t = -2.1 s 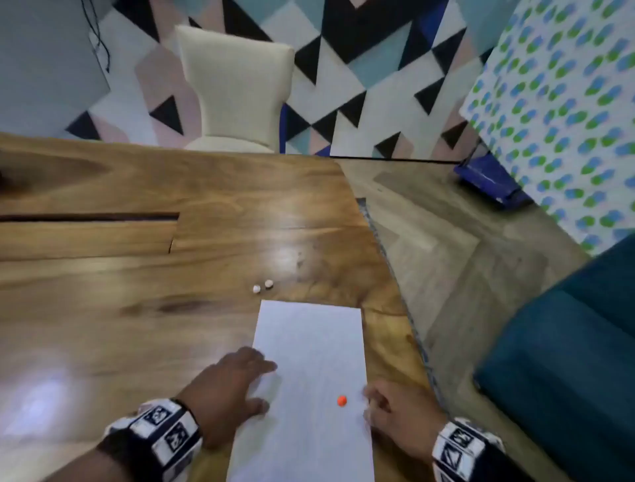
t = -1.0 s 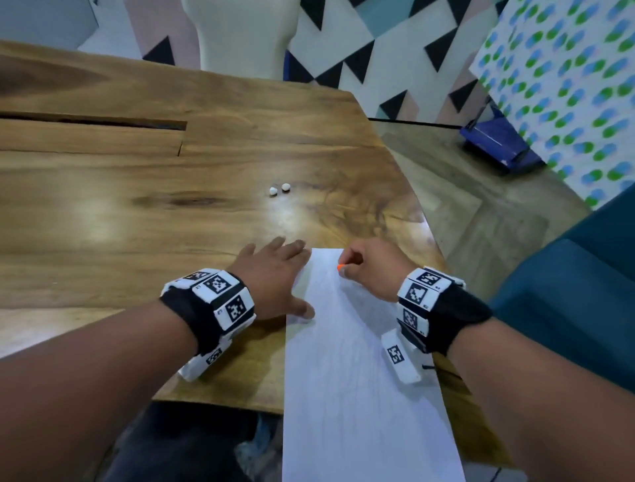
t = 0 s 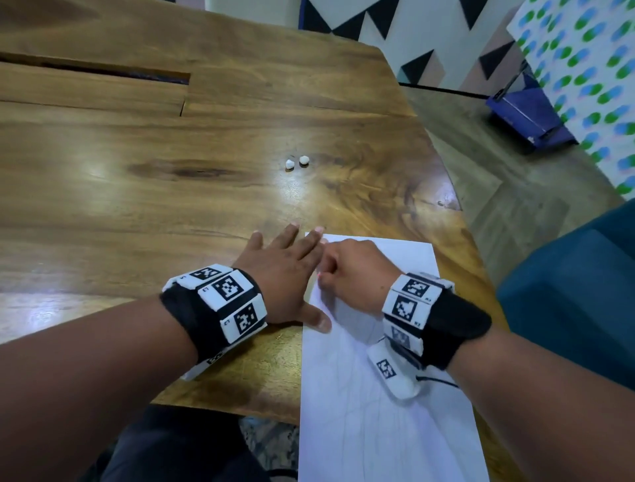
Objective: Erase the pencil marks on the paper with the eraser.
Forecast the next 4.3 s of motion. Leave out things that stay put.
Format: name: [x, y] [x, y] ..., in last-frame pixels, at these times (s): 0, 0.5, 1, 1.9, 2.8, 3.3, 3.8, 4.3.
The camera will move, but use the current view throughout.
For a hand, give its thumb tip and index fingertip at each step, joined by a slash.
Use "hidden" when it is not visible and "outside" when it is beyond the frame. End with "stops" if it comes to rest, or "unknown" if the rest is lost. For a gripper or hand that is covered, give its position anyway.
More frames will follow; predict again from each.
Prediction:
white paper sheet with pencil marks: [384, 358] [383, 358] [384, 362] [383, 369] stops
left hand: [333, 323]/[325, 239] [328, 339]/[329, 243] [325, 345]/[328, 243] [325, 346]/[325, 247] [320, 350]/[333, 251] stops
right hand: [323, 277]/[327, 279] [337, 273]/[339, 276] [328, 299]/[332, 301] [354, 260]/[357, 261] [323, 309]/[325, 305] [325, 319]/[329, 315] [326, 316]/[330, 314] [337, 289]/[342, 290]

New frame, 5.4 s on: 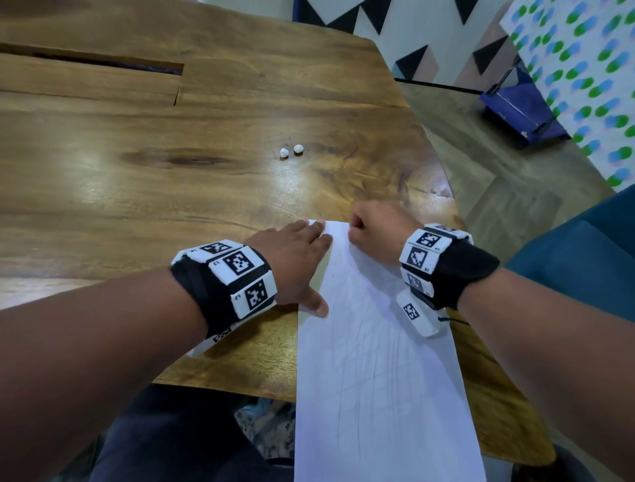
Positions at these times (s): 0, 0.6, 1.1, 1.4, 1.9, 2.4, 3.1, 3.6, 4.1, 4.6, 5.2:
left hand: [327, 308]/[328, 231] [324, 311]/[335, 241] [324, 311]/[335, 236] [326, 310]/[337, 234] [326, 313]/[349, 236] [329, 312]/[353, 234] [326, 313]/[353, 235] [329, 313]/[356, 239] [328, 312]/[356, 242] [334, 316]/[359, 243] [338, 318]/[363, 243]
right hand: [355, 228]/[357, 233] [343, 262]/[348, 265] [354, 254]/[358, 257] [389, 230]/[389, 237] [385, 246]/[386, 251] [373, 247]/[374, 253] [330, 283]/[338, 289] [346, 274]/[350, 278] [355, 268]/[359, 272] [377, 255]/[378, 258] [369, 263]/[372, 266]

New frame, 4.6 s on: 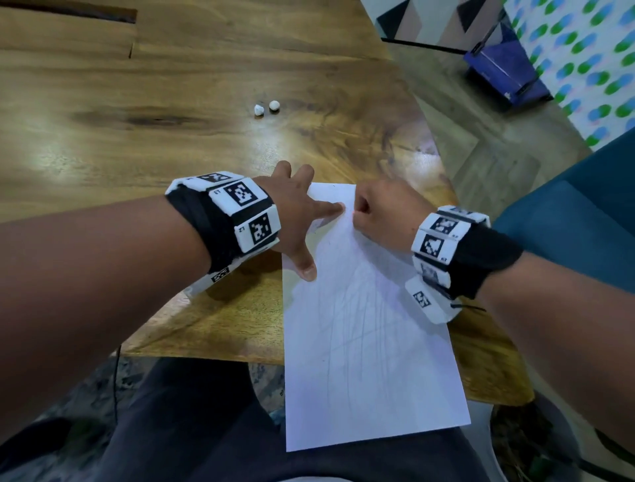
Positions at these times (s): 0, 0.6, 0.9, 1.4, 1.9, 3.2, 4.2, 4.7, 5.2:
left hand: [320, 278]/[343, 204] [324, 280]/[347, 203] [324, 279]/[348, 198] [318, 280]/[342, 201] [334, 277]/[339, 206] [338, 288]/[351, 199] [336, 288]/[352, 198] [337, 288]/[359, 202] [337, 288]/[359, 207]
right hand: [362, 215]/[364, 218] [354, 224]/[357, 226] [375, 213]/[379, 215] [385, 205]/[386, 207] [388, 191]/[388, 195] [361, 232]/[364, 234] [365, 227]/[366, 232] [377, 216]/[379, 220] [370, 226]/[373, 228]

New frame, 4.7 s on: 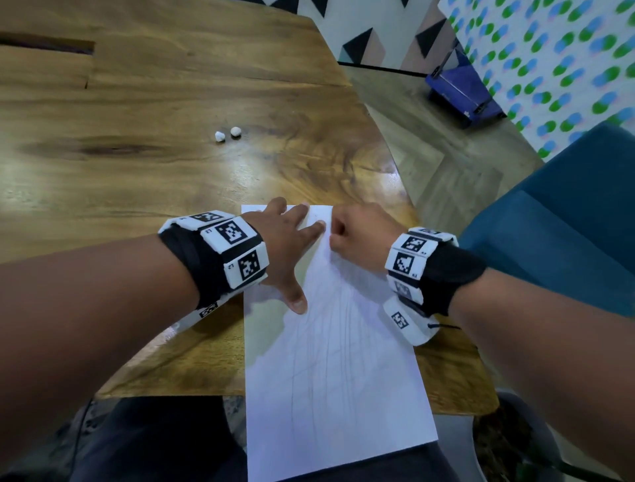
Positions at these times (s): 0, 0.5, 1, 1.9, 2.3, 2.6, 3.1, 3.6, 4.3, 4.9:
white paper sheet with pencil marks: [326, 329] [325, 329] [325, 329] [326, 328] [325, 330] [325, 330] [326, 330] [330, 325] [365, 286] [369, 279]
small orange eraser: hidden hidden hidden hidden [338, 255] hidden hidden hidden [364, 191] [356, 232]
left hand: [302, 310]/[321, 222] [301, 310]/[322, 227] [303, 310]/[326, 223] [306, 309]/[338, 225] [329, 306]/[341, 232] [328, 308]/[341, 225] [324, 310]/[337, 222] [335, 307]/[328, 221] [341, 269]/[337, 207] [320, 271]/[341, 207]
right hand: [338, 236]/[341, 239] [331, 246]/[335, 248] [350, 233]/[352, 237] [362, 230]/[365, 233] [343, 254]/[344, 254] [372, 232]/[375, 233] [370, 227]/[373, 232] [368, 222]/[373, 226] [370, 189]/[363, 191] [362, 230]/[359, 233]

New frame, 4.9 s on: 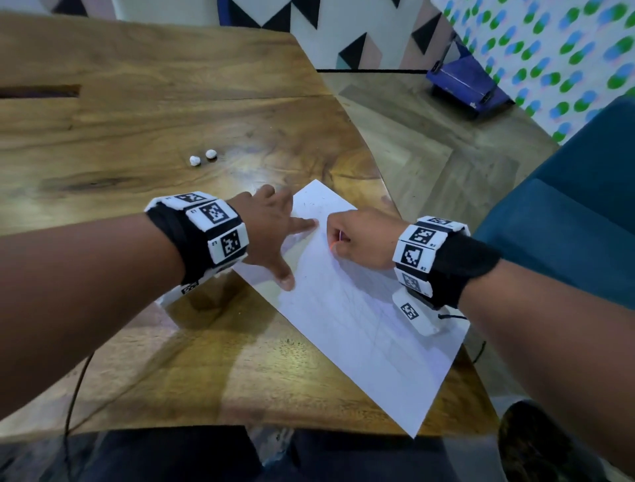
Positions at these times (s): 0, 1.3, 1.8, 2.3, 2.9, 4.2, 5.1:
small orange eraser: [331, 244] hidden hidden hidden hidden [318, 281] [324, 259]
left hand: [295, 289]/[318, 220] [290, 303]/[319, 216] [287, 303]/[320, 219] [291, 311]/[317, 225] [293, 315]/[314, 222] [305, 320]/[310, 224] [302, 315]/[311, 223]
right hand: [337, 243]/[335, 245] [328, 234]/[328, 237] [327, 236]/[328, 238] [318, 245]/[320, 247] [317, 240]/[318, 240] [321, 278]/[325, 277] [326, 257]/[330, 256]

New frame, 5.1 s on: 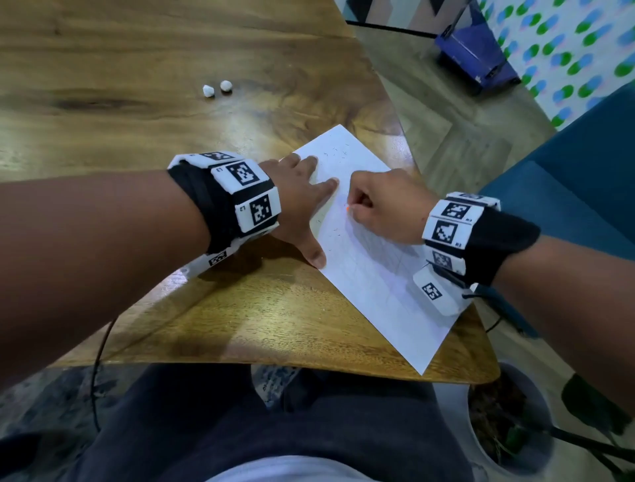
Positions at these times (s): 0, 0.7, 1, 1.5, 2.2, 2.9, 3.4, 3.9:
small orange eraser: [348, 210] [339, 252] [334, 272] [340, 275] hidden hidden hidden [343, 246]
right hand: [351, 208]/[354, 207] [330, 247]/[334, 244] [337, 269]/[343, 270] [343, 274]/[351, 274] [343, 238]/[349, 237] [343, 199]/[346, 202] [340, 236]/[345, 234] [346, 243]/[349, 241]

